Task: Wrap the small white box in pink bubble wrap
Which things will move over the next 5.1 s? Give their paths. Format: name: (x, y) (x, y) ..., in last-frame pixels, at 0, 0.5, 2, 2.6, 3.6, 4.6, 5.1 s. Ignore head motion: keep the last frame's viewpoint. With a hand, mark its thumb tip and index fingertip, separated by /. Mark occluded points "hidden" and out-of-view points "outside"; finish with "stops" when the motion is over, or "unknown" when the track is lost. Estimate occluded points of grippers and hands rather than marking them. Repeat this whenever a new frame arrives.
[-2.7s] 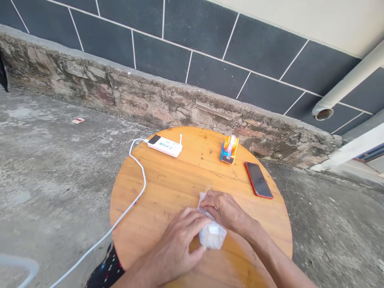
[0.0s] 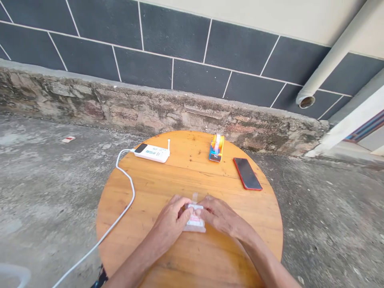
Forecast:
small white box with red logo: (194, 216) (194, 220) (196, 221) stops
pink bubble wrap sheet: (194, 219) (194, 222) (196, 223) stops
left hand: (190, 208)/(195, 208) (190, 213)/(195, 212) (191, 219)/(196, 212) stops
right hand: (198, 211)/(198, 217) (206, 218)/(200, 214) (201, 194)/(200, 200) (201, 196)/(200, 199) (199, 200)/(197, 204) (202, 216)/(189, 212) (214, 229)/(207, 202)

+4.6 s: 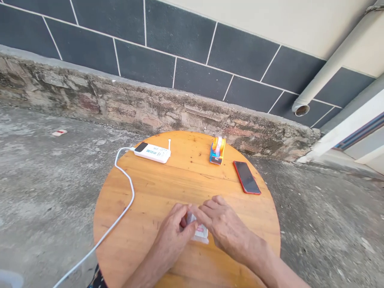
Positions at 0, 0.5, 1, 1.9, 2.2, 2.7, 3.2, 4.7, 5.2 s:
small white box with red logo: (199, 229) (199, 226) (199, 225) (199, 223) (204, 217) (204, 217) (204, 218) (207, 222) (208, 224)
pink bubble wrap sheet: (199, 231) (200, 228) (199, 227) (199, 226) (203, 219) (203, 218) (202, 220) (206, 219) (208, 220)
left hand: (193, 222)/(196, 218) (195, 222)/(199, 214) (196, 220)/(199, 209) (192, 232)/(193, 200) (199, 230)/(198, 195) (194, 226)/(195, 195) (193, 230)/(197, 197) (192, 227)/(200, 199) (188, 227)/(202, 204)
right hand: (206, 220)/(193, 216) (217, 233)/(211, 206) (202, 248)/(207, 205) (201, 237)/(205, 206) (205, 229)/(210, 201) (204, 229)/(210, 201) (204, 232)/(209, 202) (211, 230)/(216, 204) (217, 230)/(219, 210)

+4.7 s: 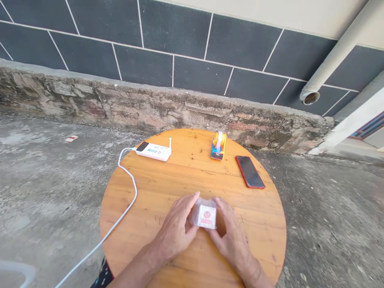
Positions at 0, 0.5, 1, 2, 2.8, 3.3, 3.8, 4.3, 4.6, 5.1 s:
small white box with red logo: (206, 216) (207, 217) (208, 217) (202, 211) (202, 207) stops
left hand: (191, 221)/(198, 194) (188, 221)/(200, 198) (190, 222)/(201, 199) (191, 222)/(196, 192) (189, 219)/(194, 191) (184, 222)/(191, 190) (185, 220)/(192, 190) (183, 221)/(192, 191) (183, 218)/(192, 191) (182, 218)/(191, 190)
right hand: (211, 224)/(215, 199) (217, 224)/(217, 204) (213, 224)/(217, 198) (207, 223)/(211, 196) (208, 219)/(212, 195) (211, 218)/(214, 195) (210, 217)/(213, 195) (210, 216)/(213, 195) (210, 215)/(213, 195) (210, 219)/(212, 195)

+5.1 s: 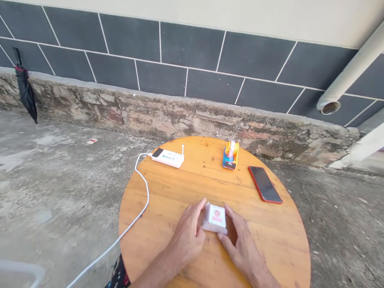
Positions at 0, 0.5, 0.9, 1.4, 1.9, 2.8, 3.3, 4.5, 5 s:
small white box with red logo: (216, 218) (213, 219) (212, 220) (212, 220) (212, 220) (213, 225) (214, 233) (215, 223) (215, 223)
pink bubble wrap sheet: (215, 220) (212, 221) (211, 222) (211, 222) (211, 222) (211, 224) (213, 230) (214, 225) (214, 225)
left hand: (195, 228)/(205, 199) (193, 231)/(204, 198) (188, 220)/(191, 194) (188, 207)/(188, 194) (192, 211)/(195, 199) (199, 226)/(203, 200) (205, 239)/(208, 202) (205, 230)/(208, 201) (205, 222)/(208, 209)
right hand: (224, 232)/(226, 207) (221, 235)/(224, 207) (222, 238)/(224, 207) (219, 236)/(222, 206) (217, 236)/(221, 205) (220, 235)/(221, 209) (224, 240)/(221, 211) stops

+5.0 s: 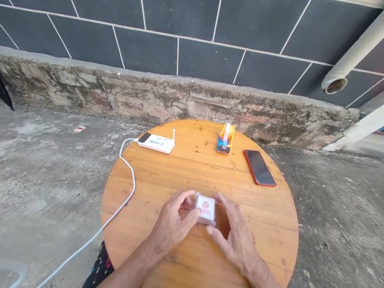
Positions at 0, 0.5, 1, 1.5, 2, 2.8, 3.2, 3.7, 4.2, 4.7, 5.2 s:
small white box with red logo: (205, 209) (204, 209) (203, 210) (204, 209) (204, 209) (203, 220) (203, 218) (200, 213) (201, 209) (205, 212) (205, 212)
pink bubble wrap sheet: (204, 210) (203, 210) (202, 212) (203, 211) (201, 207) (205, 211) (207, 206) (207, 204) (210, 205) (210, 210) (214, 201)
left hand: (194, 209)/(197, 195) (195, 211)/(197, 194) (195, 213)/(196, 191) (195, 214)/(196, 191) (195, 220)/(195, 185) (202, 235)/(198, 187) (203, 228)/(200, 189) (202, 220)/(203, 198) (198, 216)/(203, 197) (206, 177)/(208, 180) (199, 171)/(196, 176)
right hand: (212, 225)/(219, 195) (212, 223)/(216, 197) (210, 200)/(207, 197) (204, 195)/(204, 204) (210, 188)/(211, 196) (218, 165)/(221, 173) (218, 159)/(222, 166) (217, 161)/(221, 165) (214, 179)/(215, 186) (219, 179)/(226, 191) (233, 179)/(235, 191)

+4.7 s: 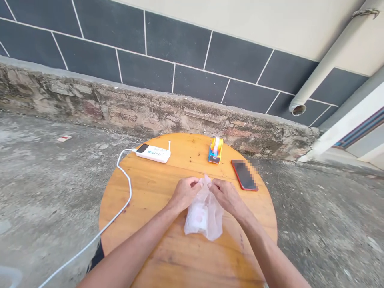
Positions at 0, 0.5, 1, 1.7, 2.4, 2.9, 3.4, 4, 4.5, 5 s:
small white box with red logo: (198, 218) (198, 218) (198, 218) (198, 218) (198, 218) (198, 218) (200, 212) (251, 213) stops
pink bubble wrap sheet: (204, 212) (208, 203) (208, 202) (202, 201) (199, 222) (199, 223) (194, 226) (197, 217) stops
left hand: (200, 183)/(202, 185) (194, 177)/(192, 182) (190, 195)/(189, 198) (185, 185)/(182, 191) (181, 185)/(175, 189) (177, 190)/(181, 188) (177, 192)/(181, 183) (177, 189)/(179, 176) (181, 187)/(183, 174) (182, 234)/(188, 204)
right hand: (211, 184)/(217, 194) (223, 184)/(225, 195) (224, 185)/(225, 195) (230, 184)/(227, 184) (211, 277)/outside (209, 269)/(203, 271) (205, 221)/(198, 197) (245, 225)/(244, 205) (211, 237)/(211, 212) (215, 219)/(212, 204)

